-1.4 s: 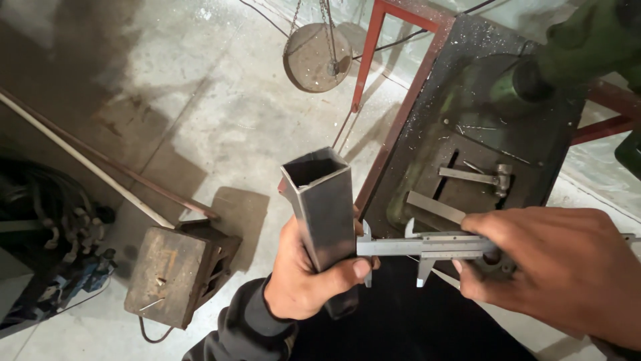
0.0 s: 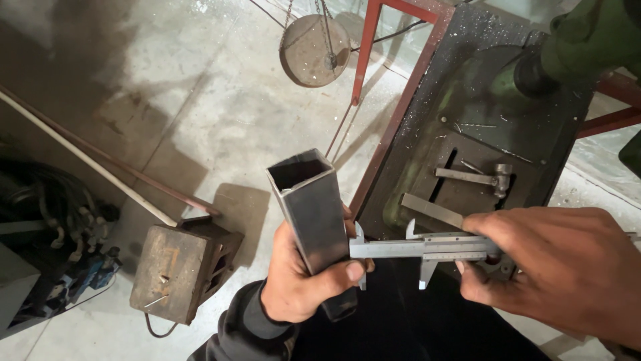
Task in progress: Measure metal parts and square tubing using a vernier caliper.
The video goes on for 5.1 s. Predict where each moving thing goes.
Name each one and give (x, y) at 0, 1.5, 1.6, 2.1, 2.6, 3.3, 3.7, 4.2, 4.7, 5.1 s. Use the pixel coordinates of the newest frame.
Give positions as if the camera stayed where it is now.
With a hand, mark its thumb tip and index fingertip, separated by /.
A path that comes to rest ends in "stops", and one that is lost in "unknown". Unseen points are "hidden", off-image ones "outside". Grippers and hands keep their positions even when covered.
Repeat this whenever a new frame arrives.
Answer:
square steel tube: (319, 231) (335, 279) (334, 283) (336, 297) (338, 298) (337, 301) (331, 297) (342, 301) (341, 299) (336, 276)
vernier caliper: (463, 247) (446, 274) (444, 277) (447, 283) (449, 279) (440, 284) (462, 286) (448, 284) (444, 277) (442, 318)
left hand: (354, 273)/(349, 219) (317, 299)/(325, 258) (318, 302)/(323, 264) (319, 314)/(326, 278) (319, 316)/(326, 281) (319, 313)/(326, 278) (314, 311)/(320, 274) (323, 310)/(330, 273) (322, 310)/(327, 273) (315, 289)/(322, 255)
right hand: (468, 268)/(472, 227) (464, 294)/(457, 271) (463, 297)/(456, 276) (464, 300)/(467, 297) (460, 291)/(461, 298) (449, 297)/(452, 306) (479, 304)/(480, 308) (462, 295)/(469, 306) (454, 290)/(461, 308) (458, 338)/(454, 338)

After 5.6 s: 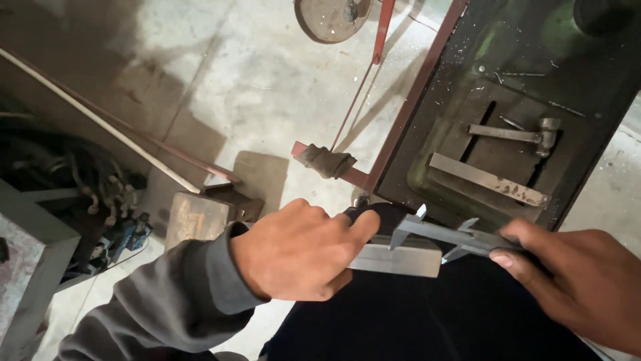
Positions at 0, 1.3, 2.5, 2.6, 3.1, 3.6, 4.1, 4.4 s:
square steel tube: (365, 256) (366, 245) (364, 249) (362, 248) (359, 245) (359, 244) (357, 246) (366, 281)
vernier caliper: (483, 243) (506, 249) (490, 243) (487, 242) (475, 244) (469, 255) (474, 241) (521, 118)
left hand: (340, 258)/(350, 227) (338, 245)/(349, 216) (337, 239)/(346, 217) (335, 236)/(344, 216) (333, 240)/(341, 216) (335, 246)/(357, 199) (333, 250)/(346, 210) (354, 278)/(356, 260)
right hand: (506, 262)/(509, 265) (522, 269)/(518, 268) (512, 270)/(506, 248) (509, 270)/(504, 249) (500, 266)/(502, 252) (489, 270)/(497, 268) (496, 261)/(496, 255) (545, 139)/(554, 140)

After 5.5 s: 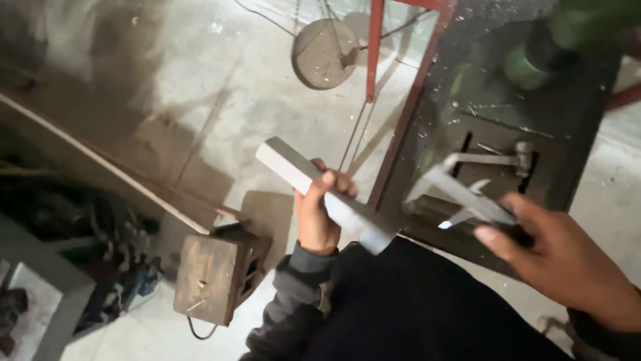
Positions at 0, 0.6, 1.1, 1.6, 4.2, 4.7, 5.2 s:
square steel tube: (322, 195) (341, 219) (318, 237) (310, 237) hidden hidden (285, 309)
vernier caliper: (483, 208) (459, 227) (454, 230) (453, 231) hidden hidden hidden
left hand: (329, 181)/(325, 165) (366, 237)/(363, 202) (325, 235)/(335, 203) (320, 238)/(329, 205) unknown
right hand: (490, 233)/(494, 235) (463, 248)/(479, 226) (474, 247)/(481, 217) (478, 253)/(479, 226) unknown

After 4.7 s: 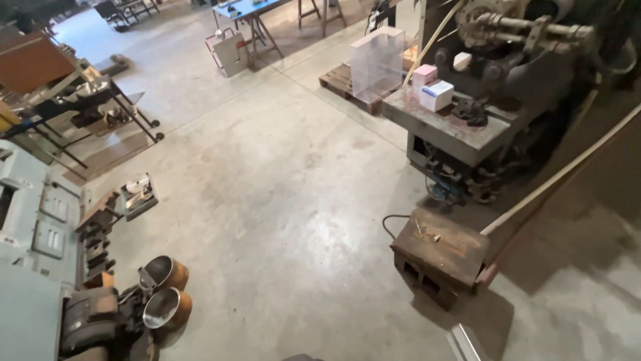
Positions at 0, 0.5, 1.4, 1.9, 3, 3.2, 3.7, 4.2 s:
square steel tube: hidden (508, 350) outside outside outside outside outside outside

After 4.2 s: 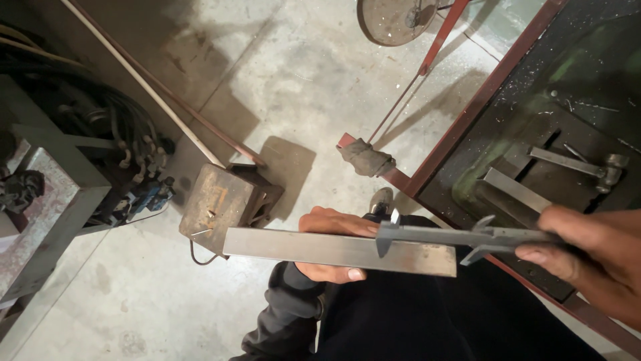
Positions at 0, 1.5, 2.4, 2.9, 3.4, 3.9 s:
square steel tube: (340, 251) (358, 276) (359, 270) (356, 269) (364, 266) (367, 258)
vernier caliper: (501, 239) (524, 293) (519, 278) (520, 280) (520, 282) (520, 266)
left hand: (358, 274)/(371, 240) (363, 298)/(357, 251) (370, 294)/(356, 245) (371, 297)/(353, 251) (378, 289)/(360, 243) (382, 282)/(363, 239)
right hand: (529, 259)/(531, 261) (556, 309)/(555, 303) (544, 289)/(555, 293) unknown

